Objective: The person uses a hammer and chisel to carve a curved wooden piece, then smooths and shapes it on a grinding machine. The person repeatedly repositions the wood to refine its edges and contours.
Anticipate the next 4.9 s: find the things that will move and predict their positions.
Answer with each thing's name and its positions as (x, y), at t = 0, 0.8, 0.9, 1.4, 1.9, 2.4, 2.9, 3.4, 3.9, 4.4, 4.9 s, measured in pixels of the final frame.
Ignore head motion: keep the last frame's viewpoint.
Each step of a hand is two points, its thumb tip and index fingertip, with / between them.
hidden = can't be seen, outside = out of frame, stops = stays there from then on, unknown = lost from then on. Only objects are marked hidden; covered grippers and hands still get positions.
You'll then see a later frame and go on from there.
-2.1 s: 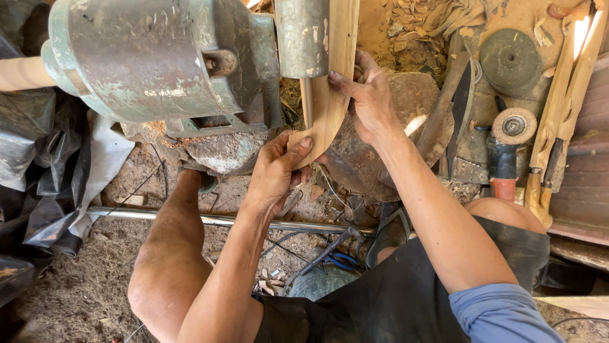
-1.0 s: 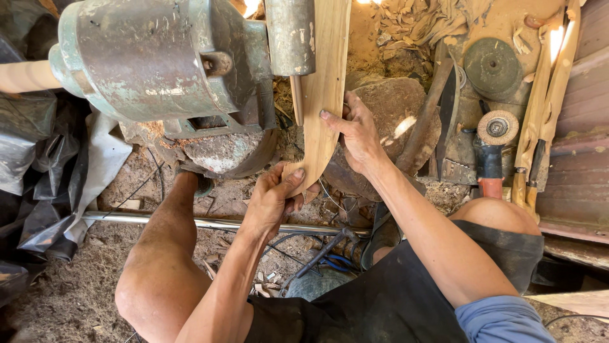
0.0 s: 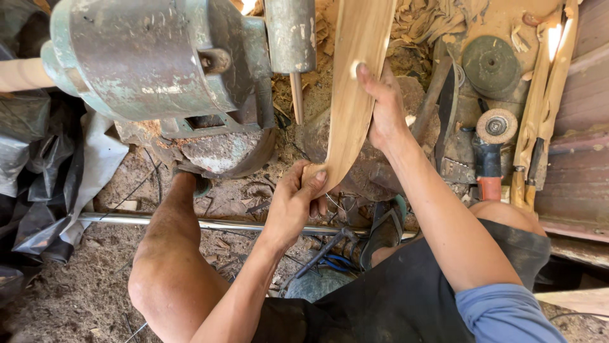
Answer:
curved wooden sheath piece: (352, 84) (324, 74) (324, 74) (323, 82) (321, 92) (323, 81) (364, 86) (358, 91) (341, 82) (331, 78) (329, 81)
left hand: (322, 172)/(324, 175) (306, 135)/(304, 136) (309, 139)/(304, 135) (306, 152)/(303, 147) (306, 171)/(303, 165) (310, 195)/(307, 188) (321, 210)/(314, 200) (323, 205)/(318, 200) (326, 169)/(322, 166) (312, 137)/(312, 136) (309, 132)/(309, 133)
right hand: (359, 75)/(365, 58) (322, 29)/(323, 15) (322, 31)/(324, 16) (322, 51)/(335, 35) (316, 71)/(337, 53) (315, 93)/(345, 77) (372, 83)/(342, 86) (380, 79)/(347, 87) (344, 64)/(356, 42) (329, 32)/(354, 17) (330, 30)/(352, 12)

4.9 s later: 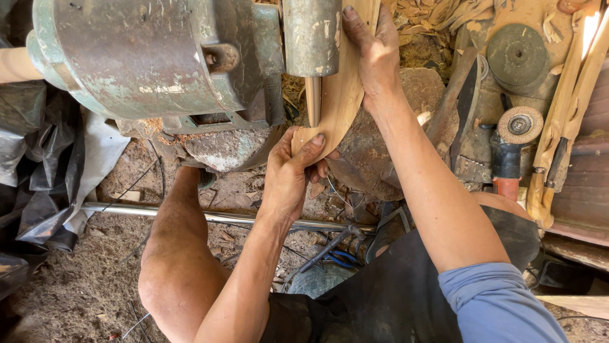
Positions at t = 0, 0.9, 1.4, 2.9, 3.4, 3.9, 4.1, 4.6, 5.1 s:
curved wooden sheath piece: (345, 78) (346, 79) (343, 77) (336, 86) (334, 91) (338, 79) (338, 84) (387, 98) (391, 89)
left hand: (321, 136)/(321, 135) (318, 138)/(319, 137) (320, 143)/(318, 140) (317, 159)/(317, 158) (316, 174)/(314, 170) (318, 193)/(318, 190) (320, 201)/(321, 199) (355, 213)/(346, 208) (350, 201)/(345, 186)
right hand: (349, 20)/outside (349, 24)/(385, 11) (349, 30)/(359, 13) (333, 50)/(357, 31) (330, 69)/(359, 52) (327, 89)/(361, 75) (327, 96)/(361, 82) (415, 84)/(377, 88) (430, 65)/(386, 73)

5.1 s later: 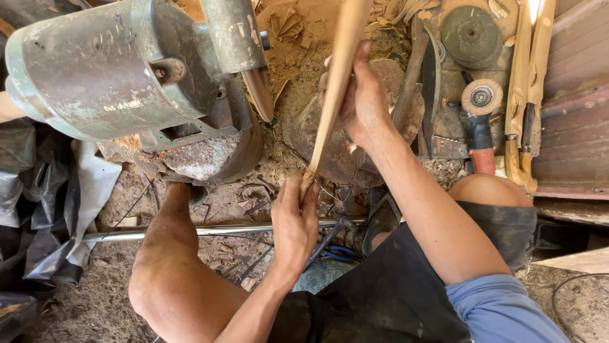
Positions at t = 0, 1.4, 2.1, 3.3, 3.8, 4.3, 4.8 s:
curved wooden sheath piece: (338, 78) (339, 80) (303, 76) (300, 85) stops
left hand: (319, 187)/(314, 175) (320, 179)/(315, 163) (278, 141)/(286, 134) (273, 138)/(283, 130) (274, 142)/(283, 134) stops
right hand: (366, 51)/(333, 66) (366, 37)/(340, 53) (305, 34)/(339, 17) (300, 31)/(322, 3) (299, 33)/(322, 10) (295, 37)/(307, 14) (291, 38)/(297, 16)

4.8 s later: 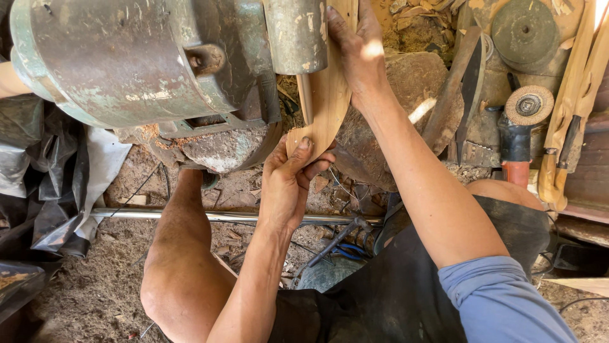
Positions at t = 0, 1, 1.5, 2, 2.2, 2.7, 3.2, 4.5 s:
curved wooden sheath piece: (332, 78) (327, 82) (326, 88) (331, 74) (346, 85) (398, 94) (402, 84) (350, 84)
left hand: (304, 140)/(315, 130) (302, 155)/(313, 147) (305, 170)/(315, 161) (312, 198)/(325, 188) (324, 206)/(333, 199) (379, 225)/(365, 198) (396, 241)/(366, 192) (334, 175)/(335, 165)
right hand: (330, 20)/outside (325, 37)/(356, 17) (324, 56)/(355, 37) (327, 88)/(353, 73) (354, 90)/(361, 70) (437, 52)/(376, 55) (423, 54)/(372, 63) (348, 52)/(369, 27)

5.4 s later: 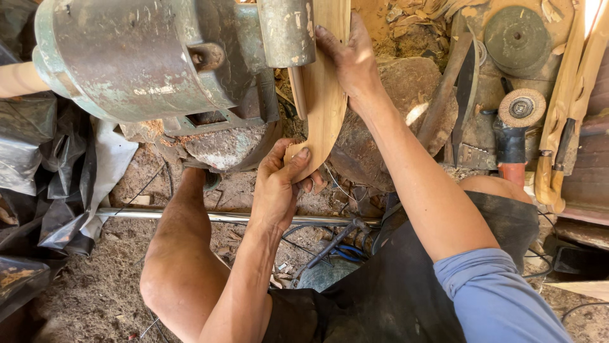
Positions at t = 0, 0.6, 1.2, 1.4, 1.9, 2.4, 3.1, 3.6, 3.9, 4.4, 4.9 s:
curved wooden sheath piece: (325, 86) (327, 92) (333, 78) (326, 81) (325, 88) (328, 95) (334, 96) (390, 93) (409, 101) (411, 110) (386, 107)
left hand: (305, 150)/(306, 146) (308, 178)/(308, 172) (311, 142)/(311, 138) (307, 148)/(307, 144) (306, 171)/(307, 166) (312, 188)/(311, 183) (320, 214)/(320, 207) (346, 241)/(341, 227) (372, 249)/(360, 222) (379, 234)/(371, 203) (374, 222)/(361, 199)
right hand: (321, 33)/(333, 15) (320, 69)/(349, 48) (328, 28)/(339, 13) (321, 34)/(341, 15) (320, 62)/(344, 42) (322, 78)/(342, 56) (326, 106)/(350, 85) (406, 94)/(379, 103) (419, 96)/(385, 105) (435, 75)/(380, 67) (457, 78)/(410, 80)

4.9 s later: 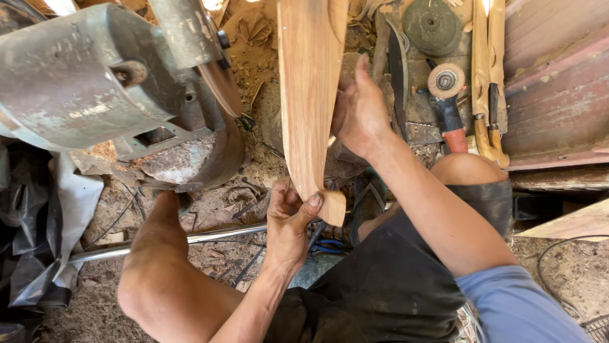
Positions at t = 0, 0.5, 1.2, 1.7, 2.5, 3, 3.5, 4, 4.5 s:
curved wooden sheath piece: (309, 95) (297, 92) (287, 42) (299, 21) (293, 11) (272, 44) (255, 66) stops
left hand: (319, 198)/(306, 181) (318, 182)/(304, 166) (300, 147)/(302, 144) (282, 113)/(305, 125) (268, 93)/(294, 111) (293, 136)/(305, 140) (300, 145)/(313, 150) (300, 145)/(313, 149) (297, 139)/(309, 142)
right hand: (362, 60)/(330, 71) (314, 129)/(302, 107) (286, 83)/(279, 75) (289, 55)/(287, 51) (274, 45)/(279, 40) (277, 72)/(273, 73) (262, 86)/(258, 80) (262, 90)/(259, 83) (260, 84)/(257, 78)

